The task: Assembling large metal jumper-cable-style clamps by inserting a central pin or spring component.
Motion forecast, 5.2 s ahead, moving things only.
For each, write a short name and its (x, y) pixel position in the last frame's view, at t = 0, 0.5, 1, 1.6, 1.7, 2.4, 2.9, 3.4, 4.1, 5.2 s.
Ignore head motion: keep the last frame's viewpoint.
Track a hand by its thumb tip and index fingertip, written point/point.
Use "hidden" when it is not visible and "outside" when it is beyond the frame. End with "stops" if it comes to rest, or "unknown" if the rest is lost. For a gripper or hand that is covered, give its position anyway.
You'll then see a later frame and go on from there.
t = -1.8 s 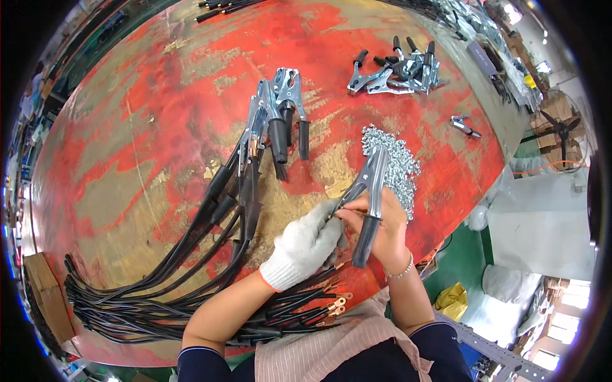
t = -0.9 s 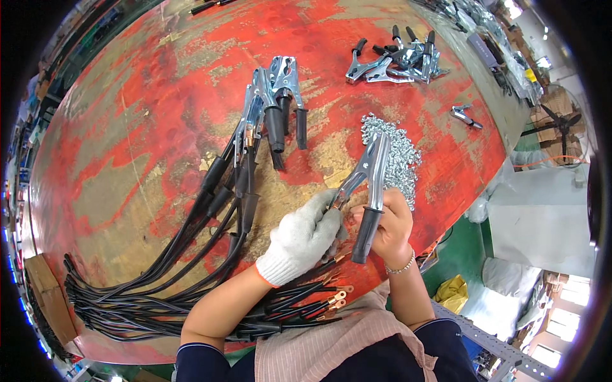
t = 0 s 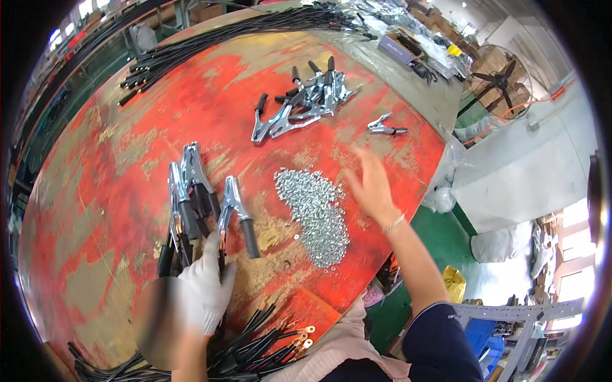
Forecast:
metal clamp with black grip: (234, 208) (198, 200) (209, 199) stops
metal clamp with black grip: (384, 126) (373, 129) (371, 187) (316, 255) (314, 259) (309, 274) (307, 268) (281, 251) (313, 269) (263, 245)
black cable with copper lug: (220, 263) (189, 239) (198, 288) stops
black cable with copper lug: hidden hidden (252, 307) (250, 291) (251, 292) (258, 292) (265, 284) (254, 279) (266, 291) (250, 281)
left hand: (229, 267)/(213, 237) (203, 246)/(199, 231) (263, 294)/(249, 292) (261, 293)/(257, 286) (267, 293)/(260, 290) (273, 292)/(265, 294) (274, 287)/(271, 278) (259, 275)/(267, 271) (273, 291)/(278, 290) (251, 278)/(258, 263)
right hand: (347, 171)/(352, 149) (378, 126)/(372, 115) (404, 184)/(393, 178) (335, 243)/(326, 230) (330, 247)/(320, 232) (326, 274)/(317, 247) (329, 257)/(310, 239) (288, 226)/(288, 223) (289, 273)/(287, 271) (300, 243)/(306, 239)

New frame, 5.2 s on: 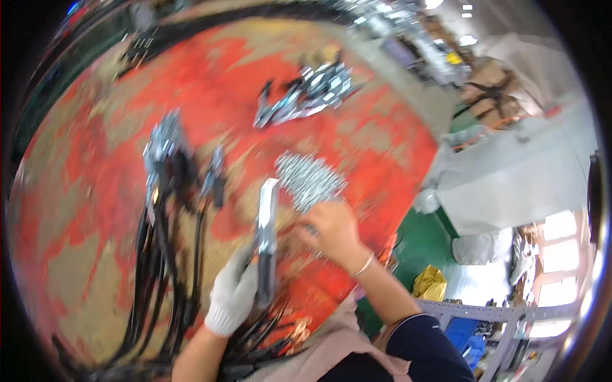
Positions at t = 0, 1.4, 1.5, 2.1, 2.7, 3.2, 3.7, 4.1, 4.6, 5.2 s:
metal clamp with black grip: (267, 229) (290, 225) (290, 225) (284, 229) (295, 228) (291, 227) (292, 226) (203, 187) (208, 190) (208, 190)
metal clamp with black grip: hidden hidden hidden hidden hidden hidden hidden hidden (348, 86) (368, 163)
black cable with copper lug: (251, 267) (255, 272) (254, 272) (252, 269) (257, 273) (255, 270) (255, 269) (194, 242) (196, 278) (196, 278)
black cable with copper lug: hidden hidden hidden hidden hidden hidden hidden hidden (229, 313) (227, 265)
left hand: (252, 264)/(258, 249) (264, 270)/(265, 250) (262, 268)/(261, 247) (262, 267)/(262, 247) (266, 271)/(266, 252) (263, 269)/(263, 250) (263, 270)/(264, 250) (204, 243)/(179, 218) (233, 303)/(226, 292) (232, 275)/(225, 266)
right hand: (300, 229)/(306, 225) (271, 257)/(268, 249) (271, 254)/(268, 246) (267, 258)/(268, 248) (277, 265)/(272, 254) (276, 271)/(271, 255) (281, 262)/(272, 254) (328, 121)/(337, 96) (362, 101)/(362, 96) (381, 178)/(362, 168)

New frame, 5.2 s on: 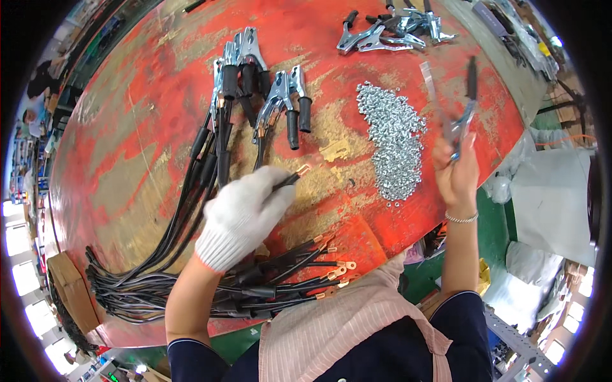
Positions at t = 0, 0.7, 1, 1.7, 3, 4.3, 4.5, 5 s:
metal clamp with black grip: (457, 113) (415, 195) (408, 202) (405, 206) (393, 195) (366, 161) stops
black cable with copper lug: (284, 182) (323, 200) (330, 210) (335, 207) (328, 212) (317, 204) stops
left hand: (287, 193)/(281, 184) (335, 204)/(333, 205) (348, 218)/(335, 221) (348, 204)/(350, 190) (336, 214)/(342, 202) (327, 202)/(331, 181) stops
right hand: (468, 134)/(450, 117) (448, 194)/(427, 174) (433, 200)/(413, 179) (431, 210)/(411, 181) (358, 202)/(355, 193) (344, 189)/(347, 179) (339, 188)/(341, 179) (332, 194)/(338, 183)

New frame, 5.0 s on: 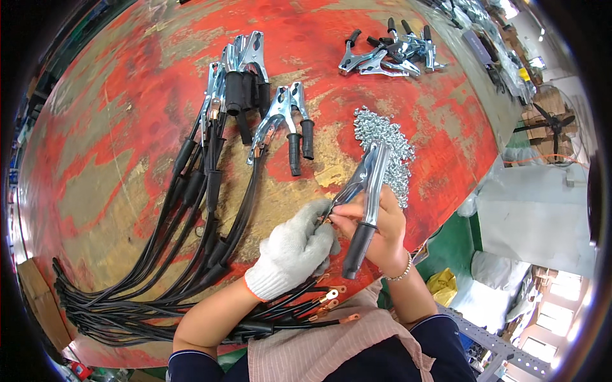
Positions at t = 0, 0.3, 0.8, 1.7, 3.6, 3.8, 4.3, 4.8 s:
metal clamp with black grip: (368, 191) (369, 192) (368, 189) (257, 128) (260, 135) stops
metal clamp with black grip: (382, 66) (382, 66) (382, 66) (382, 63) (410, 220) (416, 224) (405, 229) (407, 223)
black cable with copper lug: (314, 229) (314, 229) (314, 228) (237, 203) (244, 221) stops
black cable with copper lug: hidden hidden hidden hidden (302, 222) (310, 233) (316, 234) (320, 228)
left hand: (325, 229)/(326, 206) (325, 230)/(325, 207) (322, 230)/(324, 208) (242, 173)/(225, 155) (304, 233)/(303, 228) (334, 240)/(317, 234) (335, 235)/(316, 243) (340, 230)/(323, 234)
right hand: (330, 221)/(340, 211) (333, 222)/(341, 211) (342, 233)/(344, 215) (369, 76)/(367, 56) (429, 216)/(412, 196) (415, 228)/(402, 202) (411, 234)/(398, 205) (415, 227)/(401, 205)

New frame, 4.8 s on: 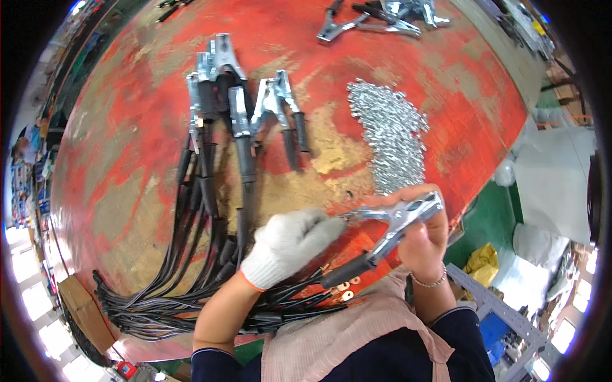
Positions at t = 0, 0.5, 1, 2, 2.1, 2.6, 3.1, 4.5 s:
metal clamp with black grip: (394, 223) (388, 205) (330, 159) (395, 215) (392, 222) (387, 205) (346, 176) (362, 174)
black cable with copper lug: (320, 223) (344, 213) (311, 195) (328, 228) (329, 230) (323, 228) (315, 223) (319, 224)
left hand: (339, 225)/(326, 229) (349, 216)/(349, 211) (307, 192)/(320, 188) (332, 235)/(341, 231) (334, 237)/(342, 235) (326, 232)/(328, 199) (316, 221)/(322, 197) (321, 225)/(329, 205)
right hand: (416, 222)/(403, 194) (404, 176)/(398, 147) (391, 127)/(390, 100) (355, 213)/(358, 174) (357, 219)/(359, 168) (389, 183)/(393, 154) (371, 175)/(377, 171) (330, 213)/(329, 204)

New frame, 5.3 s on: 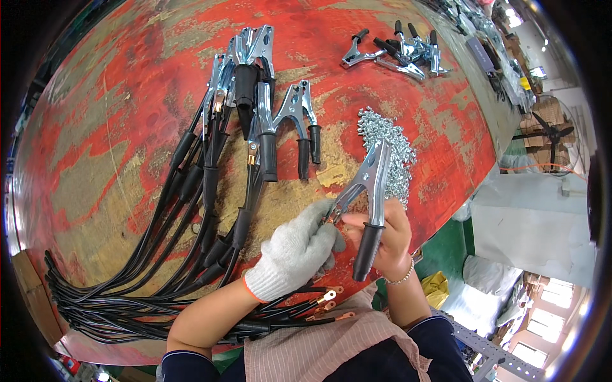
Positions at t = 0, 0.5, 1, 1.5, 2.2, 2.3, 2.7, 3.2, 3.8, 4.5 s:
metal clamp with black grip: (370, 188) (371, 192) (336, 146) (314, 117) stops
metal clamp with black grip: (354, 54) (354, 54) (354, 54) (358, 37) (404, 212) (402, 219) (398, 235) (392, 238) (391, 242) (383, 215)
black cable with copper lug: (318, 229) (319, 232) (286, 217) (251, 194) stops
black cable with copper lug: hidden hidden hidden hidden (293, 265) (275, 252) (307, 242) (306, 239) (311, 238) (323, 227)
left hand: (327, 231)/(330, 210) (327, 233)/(331, 211) (300, 212)/(292, 166) (259, 184)/(279, 156) (293, 271)/(284, 263) (284, 260)/(282, 255) (325, 249)/(316, 248) (331, 240)/(314, 242) (329, 238)/(323, 230) (334, 229)/(333, 221)
right hand: (342, 230)/(347, 217) (346, 236)/(351, 221) (383, 143)/(387, 117) (359, 41)/(354, 25) (436, 192)/(420, 174) (431, 204)/(414, 181) (414, 235)/(409, 201) (411, 242)/(407, 203) (409, 251)/(407, 213) (362, 146)/(369, 145)

